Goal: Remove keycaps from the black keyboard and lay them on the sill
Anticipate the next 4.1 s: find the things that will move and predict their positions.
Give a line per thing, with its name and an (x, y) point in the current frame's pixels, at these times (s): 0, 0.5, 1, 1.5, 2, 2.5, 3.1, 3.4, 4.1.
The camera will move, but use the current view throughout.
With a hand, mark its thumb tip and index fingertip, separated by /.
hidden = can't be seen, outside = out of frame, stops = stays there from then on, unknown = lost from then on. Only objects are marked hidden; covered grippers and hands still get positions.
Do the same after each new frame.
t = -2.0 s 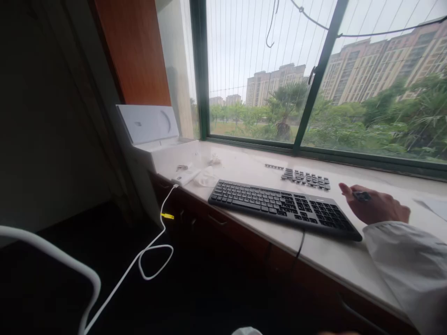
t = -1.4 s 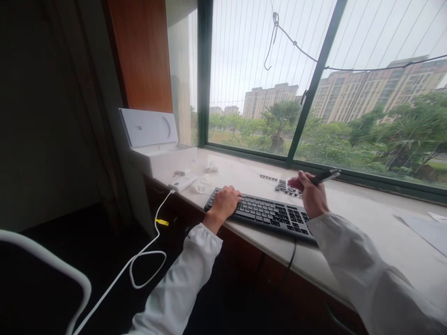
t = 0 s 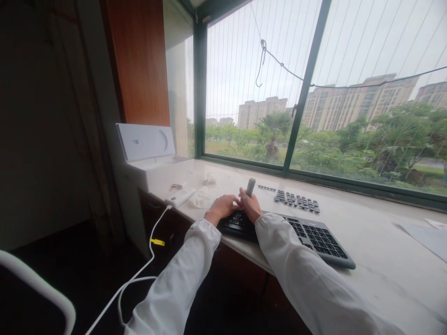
dark pen-shaped prying tool: (250, 189) (242, 189) (241, 198) (242, 196) (302, 203) (323, 214) (319, 216) stops
small black keycap: hidden hidden hidden (236, 198) (240, 200) hidden hidden hidden (261, 185)
left hand: (241, 208)/(239, 205) (237, 205)/(237, 204) (239, 200)/(233, 198) (241, 200)/(238, 198) (238, 201)/(241, 198) (242, 193)/(243, 191) (253, 185)/(254, 183) (256, 185)/(257, 183) (258, 185)/(259, 184)
right hand: (239, 189)/(240, 196) (233, 189)/(234, 198) (242, 200)/(244, 204) (242, 199)/(242, 203) (309, 208)/(309, 208) (331, 219)/(330, 219) (331, 220)/(330, 223) stops

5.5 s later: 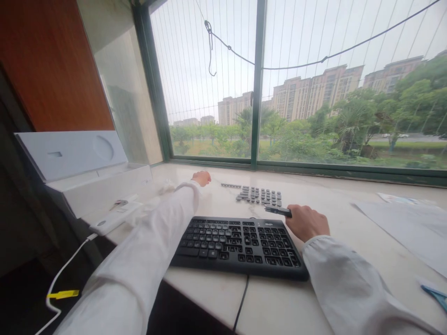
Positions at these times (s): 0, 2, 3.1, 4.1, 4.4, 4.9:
dark pen-shaped prying tool: (279, 211) (204, 192) (187, 197) (189, 202) stops
left hand: (209, 184)/(211, 182) (182, 220)/(187, 220) (186, 219)/(187, 216) (185, 214)/(185, 214) (183, 213)/(185, 213) (185, 217)/(187, 211)
right hand: (291, 215)/(291, 219) (195, 187)/(198, 201) (174, 197)/(184, 210) (187, 211)/(193, 213) stops

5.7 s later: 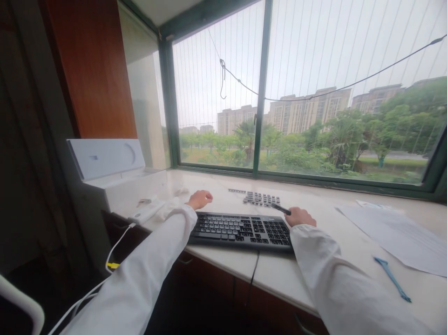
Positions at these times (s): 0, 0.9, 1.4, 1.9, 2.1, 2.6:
dark pen-shaped prying tool: (282, 209) (271, 209) stops
left hand: (211, 202)/(212, 200) (225, 190)/(226, 189) stops

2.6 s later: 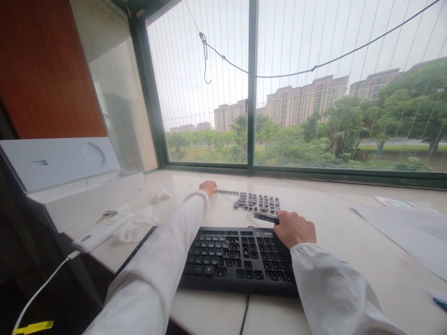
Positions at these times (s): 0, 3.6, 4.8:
dark pen-shaped prying tool: (267, 218) (192, 201) hidden
left hand: (216, 192)/(217, 189) (171, 230)/(174, 230) (172, 230)/(176, 228)
right hand: (281, 224)/(281, 225) (181, 196)/(183, 211) unknown

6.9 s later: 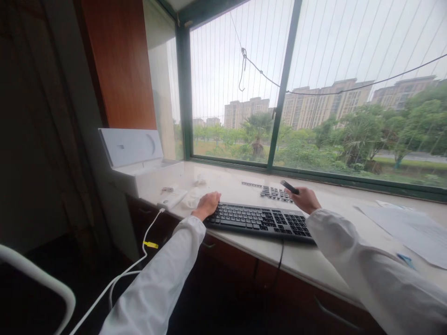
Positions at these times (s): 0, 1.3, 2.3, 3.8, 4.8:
dark pen-shaped prying tool: (291, 188) (300, 209) (299, 210) (302, 208) hidden
left hand: (219, 195)/(218, 200) (240, 182)/(239, 182) (240, 182)/(241, 182) (226, 178)/(225, 178) (221, 203)/(221, 205)
right hand: (284, 190)/(290, 200) (306, 208)/(306, 216) stops

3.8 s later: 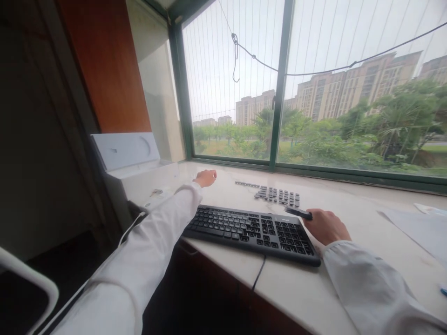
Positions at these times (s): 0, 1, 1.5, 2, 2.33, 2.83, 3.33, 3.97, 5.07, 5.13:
dark pen-shaped prying tool: (299, 213) hidden hidden (215, 185) (212, 185) (212, 181) (250, 168) (289, 206) (274, 220) (273, 221)
small black keycap: hidden hidden hidden hidden hidden (203, 206) (205, 205) (214, 203) (251, 224) (251, 223)
left hand: (215, 178)/(215, 178) (202, 206)/(205, 208) (199, 206)/(202, 208) (199, 206)/(202, 207) (202, 206)/(202, 205) (202, 206)/(203, 206) (205, 206)/(209, 206) (215, 205)/(217, 205) (251, 232)/(247, 222) (251, 232)/(247, 222)

